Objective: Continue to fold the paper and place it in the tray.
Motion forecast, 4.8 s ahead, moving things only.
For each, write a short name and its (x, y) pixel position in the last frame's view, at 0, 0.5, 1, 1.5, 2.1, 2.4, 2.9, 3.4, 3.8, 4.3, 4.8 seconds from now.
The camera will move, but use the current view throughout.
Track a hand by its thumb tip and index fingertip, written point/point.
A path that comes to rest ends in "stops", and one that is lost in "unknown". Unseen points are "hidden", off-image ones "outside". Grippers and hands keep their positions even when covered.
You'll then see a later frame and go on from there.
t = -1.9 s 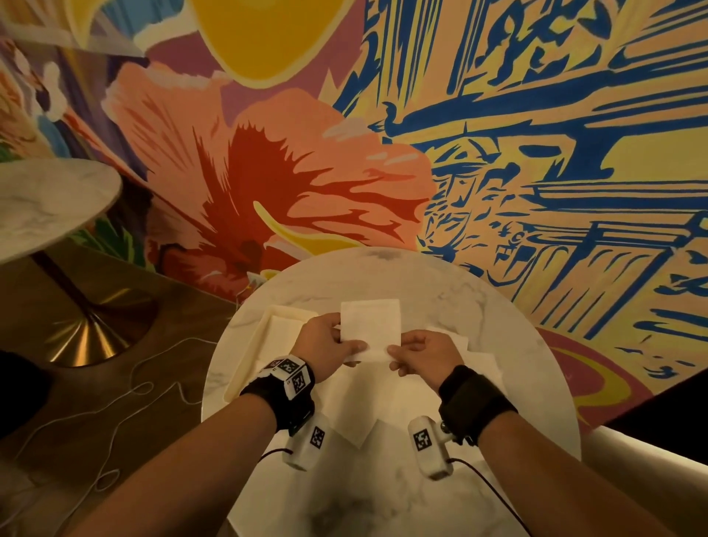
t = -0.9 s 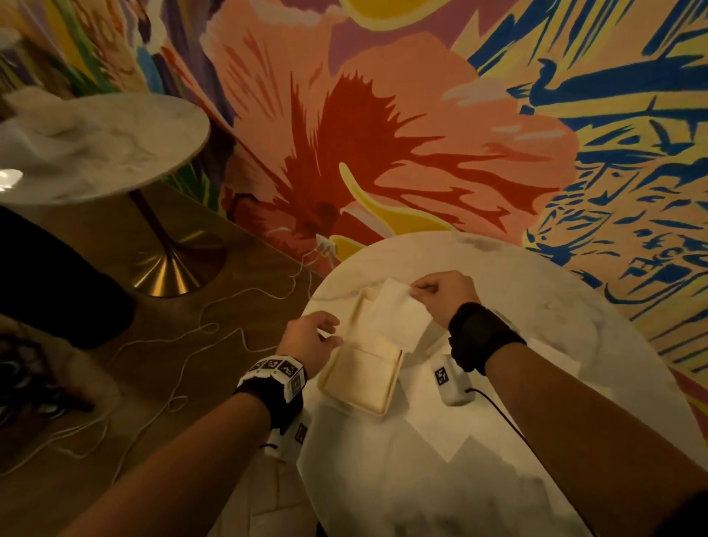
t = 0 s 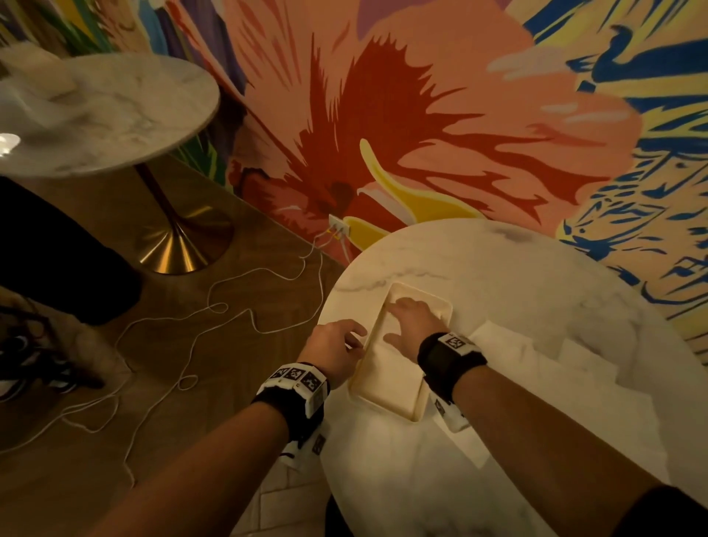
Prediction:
white paper napkin: (426, 310) (416, 325) stops
white paper napkin: hidden hidden hidden (575, 439) (620, 442) (630, 436) (610, 433) (619, 436) (615, 448) (540, 394) (426, 356)
left hand: (359, 347)/(366, 334) (365, 339)/(366, 323) (500, 364)/(506, 353) (557, 443)/(547, 400) (588, 404)/(578, 375) (599, 395)/(599, 386) (581, 391)/(575, 380) (625, 414)/(605, 404) (574, 378)/(572, 385) (514, 392)/(488, 335) (372, 360)/(369, 337)
right hand: (384, 334)/(385, 305) (389, 330)/(391, 303) (540, 366)/(538, 361) (597, 438)/(603, 419) (646, 427)/(639, 418) (646, 417)/(646, 410) (635, 393)/(626, 395) (607, 406)/(606, 403) (631, 396)/(625, 399) (563, 363)/(561, 360) (450, 332)/(447, 334)

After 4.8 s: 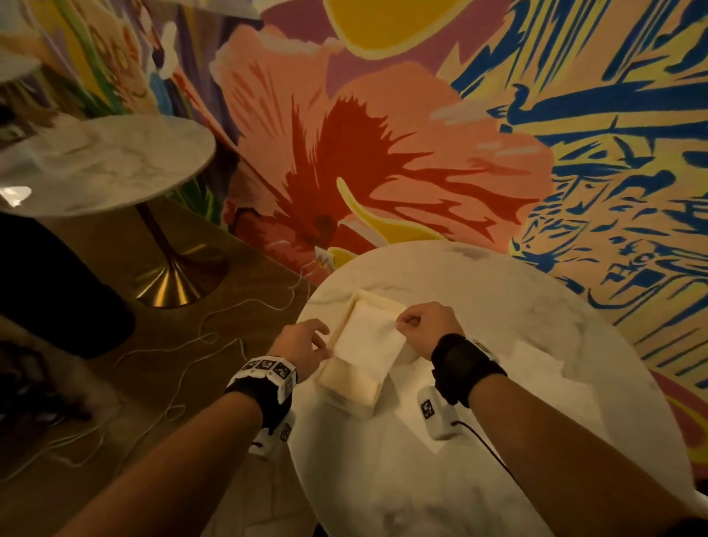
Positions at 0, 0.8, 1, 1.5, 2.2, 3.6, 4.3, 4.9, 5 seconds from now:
white paper napkin: (371, 339) (350, 365) (348, 370) (355, 369) stops
white paper napkin: hidden hidden hidden hidden (540, 446) (518, 395) (494, 375) (498, 349) (495, 348)
left hand: (331, 351)/(330, 332) (318, 364)/(325, 344) (321, 363)/(326, 337) (383, 337)/(384, 313) (537, 436)/(526, 399) (523, 372)/(515, 364) (481, 338)/(478, 337) (482, 349)/(480, 337) (478, 345)/(476, 335)
right hand: (397, 324)/(394, 325) (370, 351)/(371, 348) (369, 356)/(367, 348) (420, 345)/(417, 334) (559, 446)/(569, 432) (535, 381)/(534, 383) (524, 348)/(521, 351) (498, 363)/(507, 345) (512, 352)/(505, 351)

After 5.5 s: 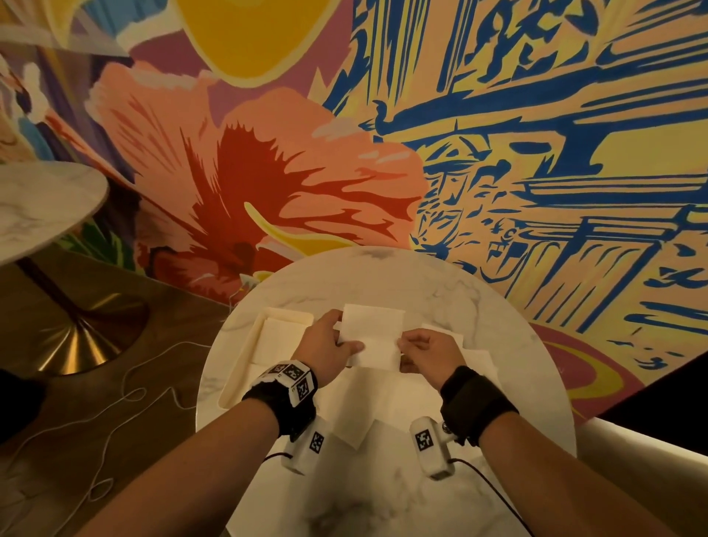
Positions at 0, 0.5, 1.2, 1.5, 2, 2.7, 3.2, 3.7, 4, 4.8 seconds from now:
white paper napkin: (372, 335) (319, 346) (280, 338) stops
white paper napkin: hidden hidden hidden hidden hidden hidden (360, 399) (360, 399) (370, 389) (400, 361)
left hand: (360, 339)/(353, 317) (302, 352)/(296, 330) (231, 382)/(233, 367) (233, 381)/(234, 365) (230, 382)/(236, 364) (247, 343)/(248, 336) (342, 357)/(346, 348) (345, 387)/(346, 366) (347, 374)/(354, 363) (397, 329)/(398, 334)
right hand: (400, 342)/(397, 342) (339, 320)/(336, 322) (301, 316)/(294, 320) (292, 317)/(293, 313) (266, 355)/(264, 329) (276, 328)/(278, 309) (402, 371)/(402, 370) (380, 401)/(385, 386) (387, 383)/(384, 375) (408, 331)/(404, 333)

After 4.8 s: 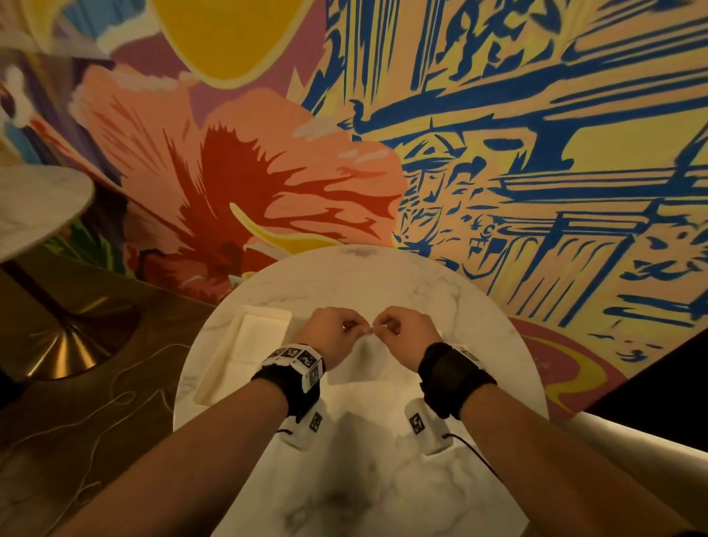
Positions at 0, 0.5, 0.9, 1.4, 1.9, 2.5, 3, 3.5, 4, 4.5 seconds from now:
white paper napkin: (370, 354) (373, 352) (351, 321) (290, 321) (240, 343) (236, 379) stops
left hand: (367, 323)/(369, 328) (349, 314)/(353, 320) (345, 331)/(334, 306) (284, 329)/(277, 304) (213, 363)/(211, 353) (200, 382)/(206, 362) (200, 383)/(207, 363) (240, 345)/(240, 329) (342, 377)/(342, 356) (355, 384)/(349, 354)
right hand: (378, 325)/(375, 327) (395, 319)/(392, 322) (353, 335)/(369, 309) (314, 328)/(320, 315) (270, 326)/(272, 327) (258, 365)/(266, 359) (247, 389)/(254, 361) (279, 344)/(283, 334) (391, 379)/(404, 370) (395, 370)/(392, 365)

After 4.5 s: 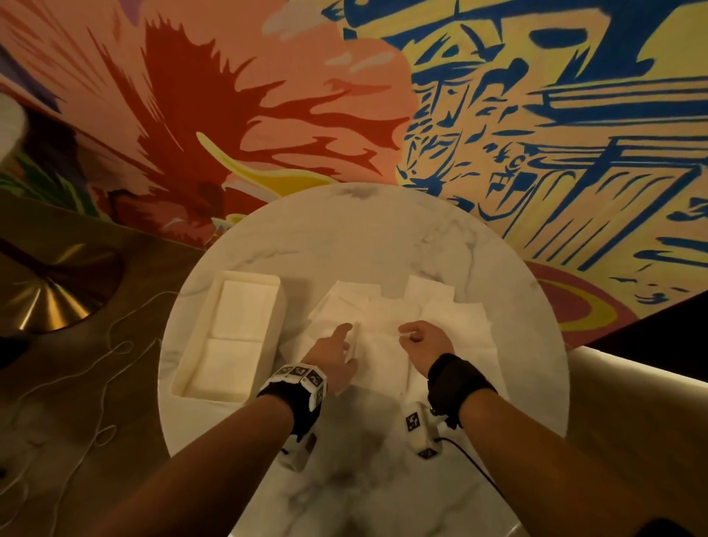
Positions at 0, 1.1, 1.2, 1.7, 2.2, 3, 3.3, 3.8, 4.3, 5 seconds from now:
white paper napkin: (382, 349) (366, 347) (364, 348) (356, 340) (328, 304) (238, 306) (238, 308) (238, 313) (243, 302) (242, 312)
left hand: (358, 358)/(350, 321) (368, 323)/(362, 322) (363, 320)/(360, 321) (337, 307)/(333, 302) (317, 313)/(306, 289) (206, 330)/(203, 319) (190, 343)/(193, 321) (189, 343)/(192, 320) (188, 343)/(192, 319) (311, 321)/(315, 292)
right hand: (402, 339)/(398, 332) (375, 321)/(371, 322) (369, 318)/(366, 321) (380, 301)/(374, 305) (341, 327)/(349, 308) (265, 280)/(266, 280) (256, 282)/(255, 283) (245, 291)/(251, 274) (236, 331)/(225, 303) (364, 325)/(361, 312)

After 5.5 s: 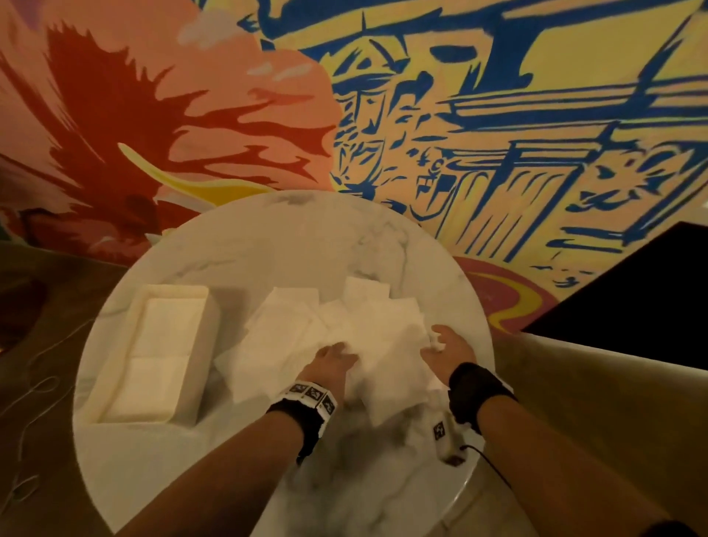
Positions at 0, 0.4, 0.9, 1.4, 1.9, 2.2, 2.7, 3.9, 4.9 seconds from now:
white paper napkin: (394, 343) (391, 340) (385, 321) (363, 333) (311, 342) (298, 335) (289, 288) (147, 355) (151, 381)
left hand: (352, 389)/(359, 350) (353, 393)/(360, 352) (370, 376)/(355, 338) (339, 312)/(339, 314) (313, 318)/(309, 321) (275, 302)/(278, 305) (284, 307)/(265, 276) (71, 391)/(80, 368) (81, 405)/(93, 366)
right hand: (421, 350)/(431, 330) (420, 339)/(426, 326) (417, 328)/(411, 322) (384, 313)/(383, 308) (318, 314)/(316, 319) (327, 298)/(324, 302) (284, 318)/(305, 282) (170, 327)/(170, 331) (146, 382)/(145, 360)

